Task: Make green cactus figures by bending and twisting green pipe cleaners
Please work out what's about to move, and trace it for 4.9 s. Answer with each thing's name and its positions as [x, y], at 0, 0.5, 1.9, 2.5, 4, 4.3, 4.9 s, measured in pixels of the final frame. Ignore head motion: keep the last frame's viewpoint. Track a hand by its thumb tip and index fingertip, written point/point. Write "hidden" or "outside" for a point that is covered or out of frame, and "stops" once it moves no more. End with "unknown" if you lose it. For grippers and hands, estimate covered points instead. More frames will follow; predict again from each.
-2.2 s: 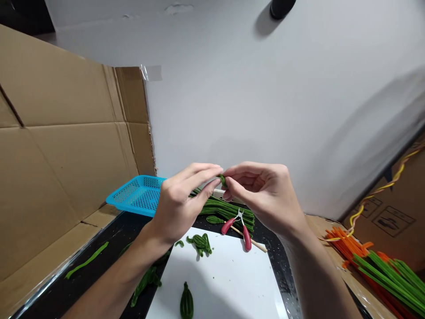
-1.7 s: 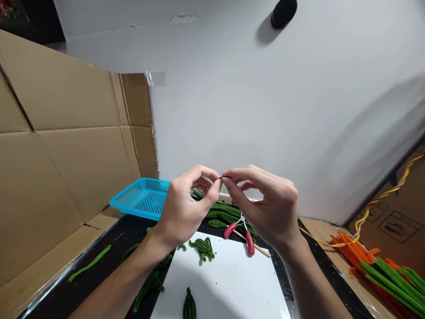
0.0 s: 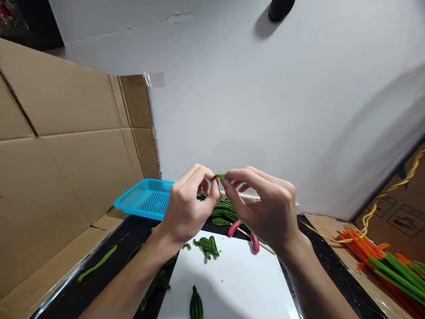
small folded green pipe cleaner piece: [220, 176] [219, 177] [220, 175] [225, 180] hidden [190, 260] [190, 260]
left hand: [214, 180]/[216, 190] [211, 181]/[212, 195] [233, 183]/[229, 190] [232, 180]/[234, 190] [185, 241]/[190, 243] [187, 248]/[188, 244] [200, 216]/[202, 208]
right hand: [227, 179]/[226, 185] [226, 181]/[222, 183] [235, 178]/[228, 171] [234, 182]/[229, 182] [228, 198]/[226, 201] [226, 209]/[223, 208] [226, 209]/[224, 210]

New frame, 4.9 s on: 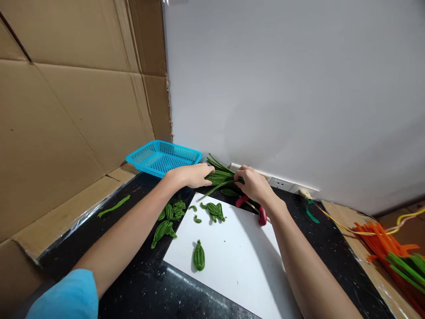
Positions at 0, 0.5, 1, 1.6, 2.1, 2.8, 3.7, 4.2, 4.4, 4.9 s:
long green pipe cleaner: [224, 183] [239, 163] [246, 148] [270, 138] [314, 123] [308, 124] [269, 108] [419, 69] [388, 86] [397, 95]
left hand: [212, 183]/[213, 176] [223, 167]/[208, 174] [224, 148]/[212, 161] [245, 130]/[245, 152] unknown
right hand: [239, 182]/[236, 182] [245, 168]/[243, 170] [248, 155]/[251, 161] [260, 151]/[273, 167] [308, 130]/[304, 141] [297, 132]/[295, 137] [275, 135]/[260, 143] [388, 90]/[348, 114] [365, 100]/[335, 118] [357, 109]/[376, 79]

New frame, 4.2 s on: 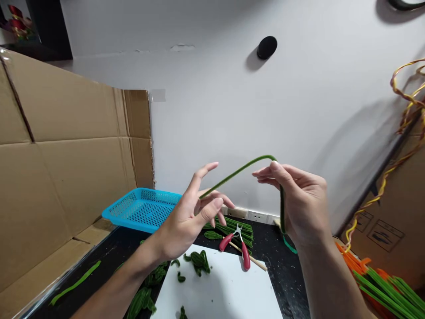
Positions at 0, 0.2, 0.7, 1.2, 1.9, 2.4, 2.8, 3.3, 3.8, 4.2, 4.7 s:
long green pipe cleaner: [269, 157] [265, 161] [268, 166] [255, 171] [254, 175] [249, 179] [247, 180] [244, 180] [244, 180] [249, 179] [250, 165]
left hand: [227, 199]/[221, 169] [219, 188]/[225, 191] [238, 213]/[235, 220] [231, 205]/[225, 220] [240, 220]/[229, 232] [254, 236]/[245, 248] [257, 247]/[247, 255] [258, 255]/[251, 262] [257, 267]/[249, 230] [270, 279]/[264, 244] [236, 234]/[241, 222]
right hand: [265, 163]/[257, 172] [261, 165]/[255, 173] [262, 169]/[264, 154] [260, 173]/[257, 175] [255, 178]/[252, 180] [251, 182]/[248, 184] [249, 181]/[246, 181] [246, 181]/[244, 183] [246, 180]/[246, 183] [242, 180]/[248, 183] [255, 175]/[250, 176]

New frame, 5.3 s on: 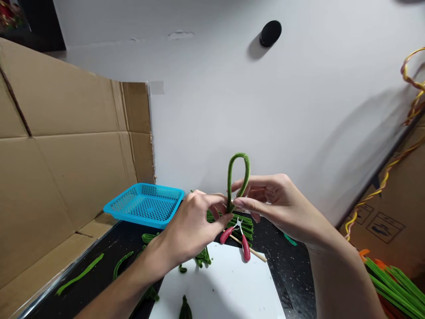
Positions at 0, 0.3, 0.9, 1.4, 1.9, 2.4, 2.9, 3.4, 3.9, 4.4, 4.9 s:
long green pipe cleaner: [240, 155] [240, 147] [225, 148] [225, 146] [244, 169] [252, 179] [262, 164] [283, 186] [284, 178] [282, 169] [281, 171]
left hand: [233, 215]/[230, 223] [241, 221]/[238, 229] [254, 224]/[248, 234] [262, 224]/[251, 238] [253, 249]/[258, 260] [243, 243]/[248, 256] [238, 225]/[227, 236] [209, 173]/[206, 191] [212, 176]/[202, 186] [211, 177]/[204, 184] [208, 178]/[205, 179]
right hand: [231, 203]/[229, 202] [232, 199]/[239, 209] [230, 195]/[239, 204] [233, 189]/[239, 197] [242, 184]/[245, 185] [247, 188]/[250, 182] [254, 174]/[261, 175] [266, 196]/[283, 216] [273, 178]/[280, 202] [276, 166]/[270, 163] [278, 166]/[272, 165]

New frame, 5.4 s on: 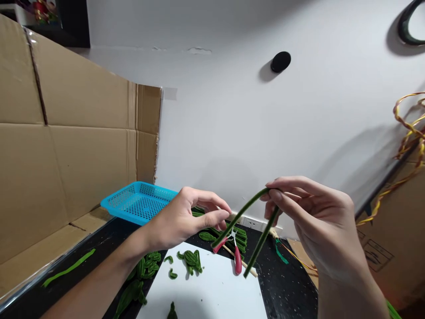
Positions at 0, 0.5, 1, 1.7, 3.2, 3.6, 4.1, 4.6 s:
long green pipe cleaner: [273, 191] [259, 198] [253, 197] [248, 194] [257, 194] stops
left hand: [233, 214]/[233, 218] [235, 223]/[235, 223] [242, 230]/[245, 220] [235, 211]/[230, 214] [208, 183]/[206, 204] [204, 179]/[195, 196] [199, 175]/[188, 186] [200, 175]/[188, 187]
right hand: [269, 191]/[268, 188] [251, 198]/[245, 196] [245, 198]/[241, 203] [242, 195]/[238, 194] [253, 195]/[259, 211] [255, 195]/[265, 216] [252, 198]/[267, 223] [253, 196]/[268, 220]

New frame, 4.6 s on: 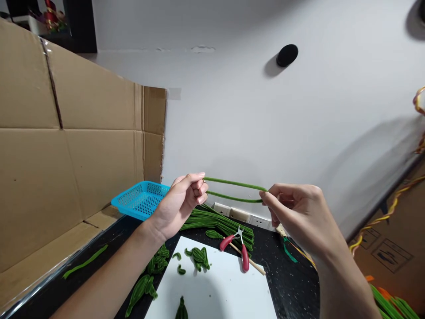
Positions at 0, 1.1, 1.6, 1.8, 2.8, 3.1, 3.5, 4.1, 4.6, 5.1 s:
long green pipe cleaner: [266, 193] [288, 188] [316, 175] [275, 182] [220, 236] [224, 237] [241, 246] [225, 255] [203, 200] [200, 196]
left hand: [206, 173]/[195, 185] [212, 174]/[216, 180] [227, 193]/[224, 199] [227, 188]/[222, 187] [223, 183]/[218, 199] [226, 184]/[220, 201] [236, 200]/[230, 212] [240, 199]/[238, 214] [237, 197]/[232, 201] [237, 198]/[236, 202]
right hand: [260, 193]/[277, 217] [279, 185]/[293, 216] [300, 172]/[292, 190] [267, 180]/[263, 202] [239, 209]/[253, 231] [240, 210]/[249, 228] [243, 201]/[249, 216] [241, 204]/[243, 209] [248, 189]/[251, 192] [241, 206]/[245, 202]

